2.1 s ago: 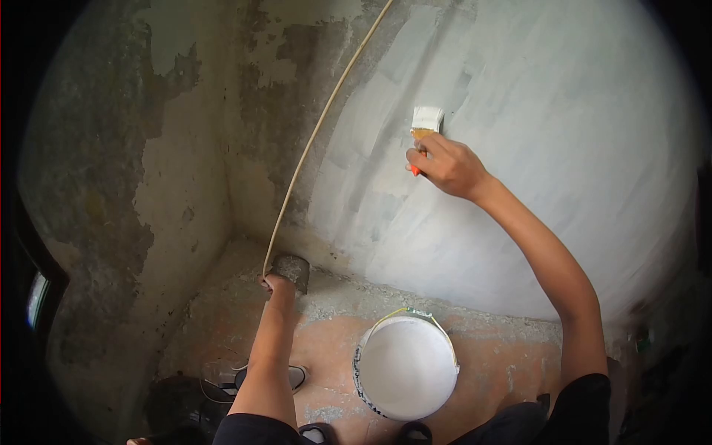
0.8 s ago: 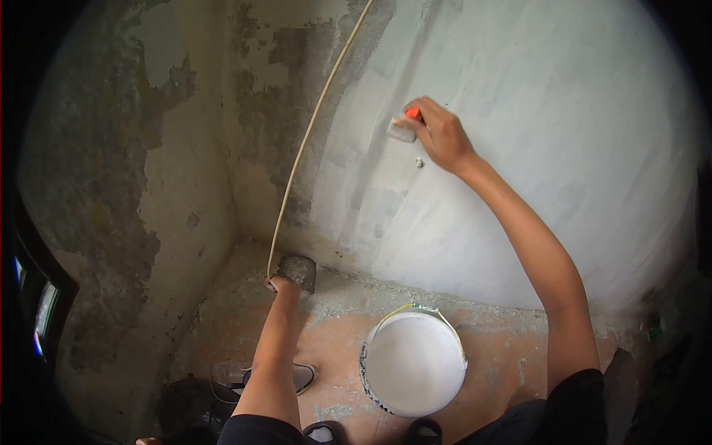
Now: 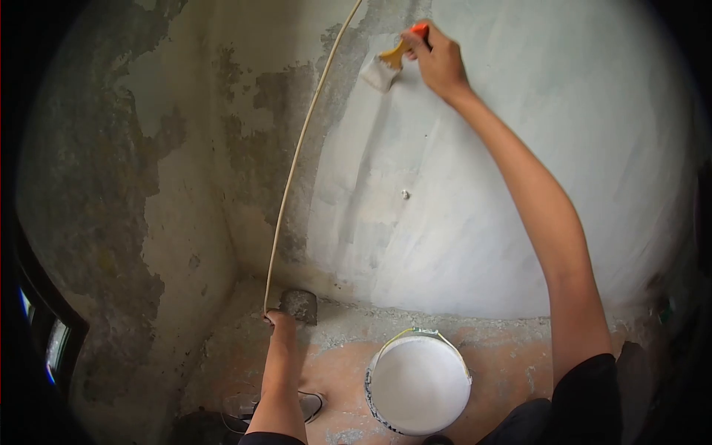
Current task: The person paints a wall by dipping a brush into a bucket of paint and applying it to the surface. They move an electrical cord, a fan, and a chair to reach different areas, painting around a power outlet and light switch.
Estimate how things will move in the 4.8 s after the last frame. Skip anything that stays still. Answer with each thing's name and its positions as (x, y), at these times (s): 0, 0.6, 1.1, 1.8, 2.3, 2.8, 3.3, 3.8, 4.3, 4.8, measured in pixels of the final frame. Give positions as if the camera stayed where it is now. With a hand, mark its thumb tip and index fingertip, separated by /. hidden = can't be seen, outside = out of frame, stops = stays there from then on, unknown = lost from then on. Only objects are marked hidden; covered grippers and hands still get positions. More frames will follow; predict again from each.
paintbrush with yellow and orange handle: (392, 57) (410, 76) outside (395, 107) (395, 133) (395, 157) (432, 32) (382, 55) (407, 124) (444, 104)
white extension cord with power strip: (291, 172) (290, 168) (292, 162) (295, 168) (285, 172) (289, 178) (285, 184) (282, 174) (280, 173) (280, 183)
right hand: (403, 33)/(409, 39) (399, 93)/(409, 84) outside (390, 96)/(401, 94) outside (398, 167)/(408, 160) (432, 46)/(441, 35) (384, 36)/(391, 39) (407, 155)/(408, 156) (439, 104)/(451, 101)

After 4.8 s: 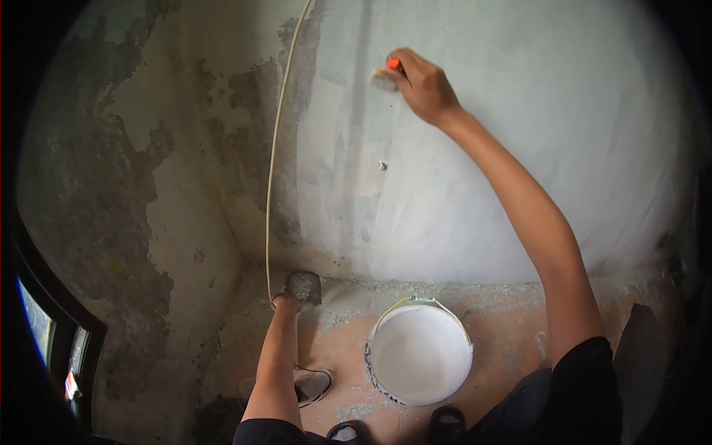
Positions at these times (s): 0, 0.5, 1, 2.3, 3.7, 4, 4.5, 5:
paintbrush with yellow and orange handle: (388, 72) (410, 329) (409, 367) (448, 324) (463, 320) stops
white extension cord with power strip: (270, 172) (271, 173) (272, 177) (252, 163) (262, 232) stops
left hand: (295, 310)/(289, 305) (301, 316)/(297, 309) (307, 321)/(302, 313) (298, 319)/(292, 307) (304, 317)/(297, 311) (305, 316)/(298, 310) (305, 316)/(299, 309) (295, 300)/(291, 296)
right hand: (383, 73)/(394, 68) (410, 336)/(413, 329) (408, 372)/(405, 369) (459, 310)/(457, 311) (477, 304)/(478, 306) (477, 305)/(477, 307) (477, 297)/(474, 304) (472, 297)/(470, 304)

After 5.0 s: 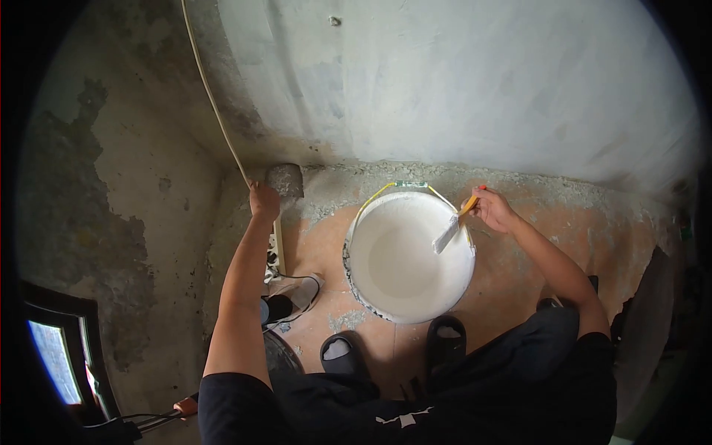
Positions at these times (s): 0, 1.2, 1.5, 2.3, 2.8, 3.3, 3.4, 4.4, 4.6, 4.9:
paintbrush with yellow and orange handle: (462, 215) (459, 215) (467, 233) hidden hidden hidden hidden hidden hidden hidden
white extension cord with power strip: (225, 133) (202, 105) (153, 33) hidden hidden hidden hidden hidden hidden hidden
left hand: (269, 200)/(266, 196) (230, 165)/(221, 164) (181, 115)/(174, 117) unknown
right hand: (476, 187)/(472, 196) (477, 184)/(473, 192) (504, 205)/(493, 215) unknown

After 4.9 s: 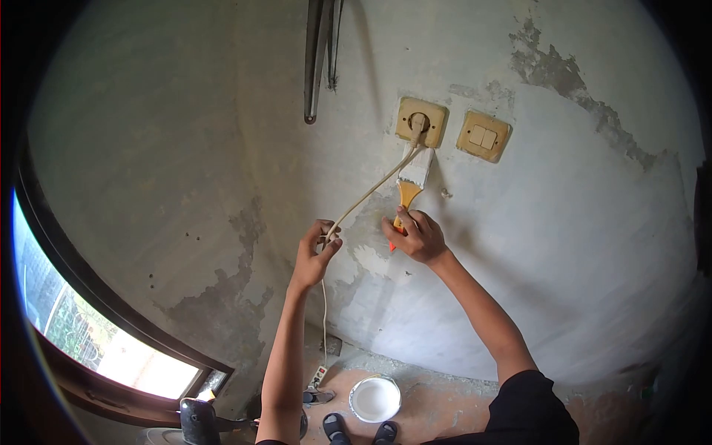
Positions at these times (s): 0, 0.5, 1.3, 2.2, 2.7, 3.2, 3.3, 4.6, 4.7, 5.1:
paintbrush with yellow and orange handle: (408, 192) (404, 193) (415, 202) (379, 279) (406, 222) (374, 291) (373, 279) (390, 243) (390, 236) (390, 278)
white extension cord with power strip: (330, 233) (334, 236) (337, 235) (335, 242) (337, 244) (339, 244) (337, 243) (332, 246) (330, 249) (330, 257)
right hand: (395, 221)/(390, 221) (394, 220)/(388, 217) (412, 228)/(403, 227) (373, 284)/(372, 279) (406, 233)/(408, 231) (377, 304)/(372, 300) (376, 295)/(372, 291) (388, 248)/(387, 246) (394, 247)/(393, 245) (392, 286)/(390, 282)

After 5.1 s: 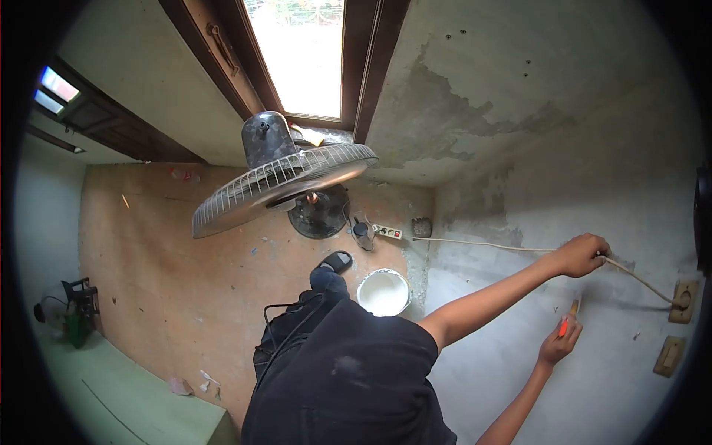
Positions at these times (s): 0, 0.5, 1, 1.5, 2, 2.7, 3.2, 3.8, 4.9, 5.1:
paintbrush with yellow and orange handle: (571, 315) (558, 316) (555, 315) (592, 305) (639, 324) (585, 288) (593, 299) (608, 294) (553, 288) (565, 285)
white extension cord with power strip: (590, 255) (599, 281) (576, 271) (600, 258) (605, 261) (603, 260) (604, 261) (603, 258) (599, 262) (598, 263)
left hand: (600, 262)/(604, 258) (594, 280)/(595, 281) (596, 283)/(598, 284) (596, 261)/(595, 259) (600, 266)/(601, 262) (601, 267)/(601, 260) (603, 268)/(602, 261) (603, 265)/(602, 258) (599, 268)/(597, 261) (598, 270)/(596, 262)
right hand: (564, 319)/(566, 315) (552, 322)/(556, 318) (549, 321)/(554, 318) (583, 309)/(589, 308) (627, 325)/(629, 327) (580, 290)/(587, 288) (576, 302)/(578, 301) (596, 294)/(599, 295) (545, 290)/(549, 291) (556, 288)/(558, 287)

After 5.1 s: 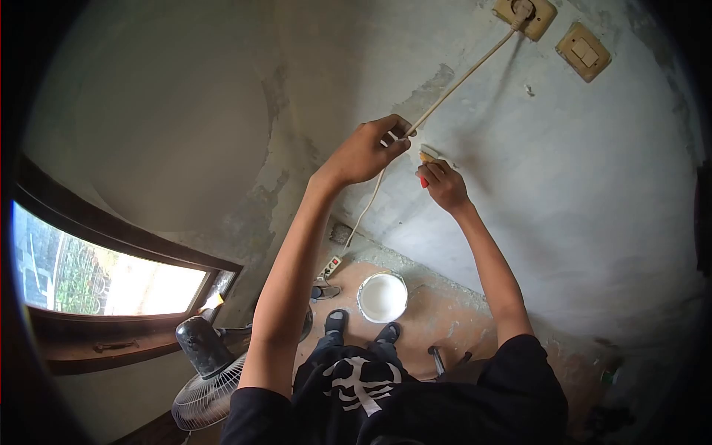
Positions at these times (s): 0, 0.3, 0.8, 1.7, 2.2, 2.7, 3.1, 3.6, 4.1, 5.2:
paintbrush with yellow and orange handle: (426, 162) (476, 145) (539, 96) (521, 83) (502, 82) (503, 78) (505, 116) (450, 115) (467, 113) (441, 134)
white extension cord with power strip: (405, 136) (402, 131) (404, 127) (395, 109) (396, 109) (398, 108) (400, 104) (410, 122) (401, 112) (393, 105)
left hand: (410, 142)/(405, 136) (406, 139)/(404, 133) (408, 130)/(404, 133) (393, 111)/(398, 117) (394, 111)/(402, 117) (396, 107)/(403, 119) (397, 103)/(402, 115) (409, 125)/(414, 132) (399, 111)/(407, 119) (392, 107)/(402, 114)
right hand: (424, 174)/(424, 173) (481, 153)/(486, 148) (536, 110)/(544, 106) (511, 111)/(510, 110) (499, 113)/(496, 112) (499, 109)/(498, 108) (497, 150)/(498, 150) (437, 153)/(445, 144) (462, 137)/(462, 130) (430, 168)/(434, 161)

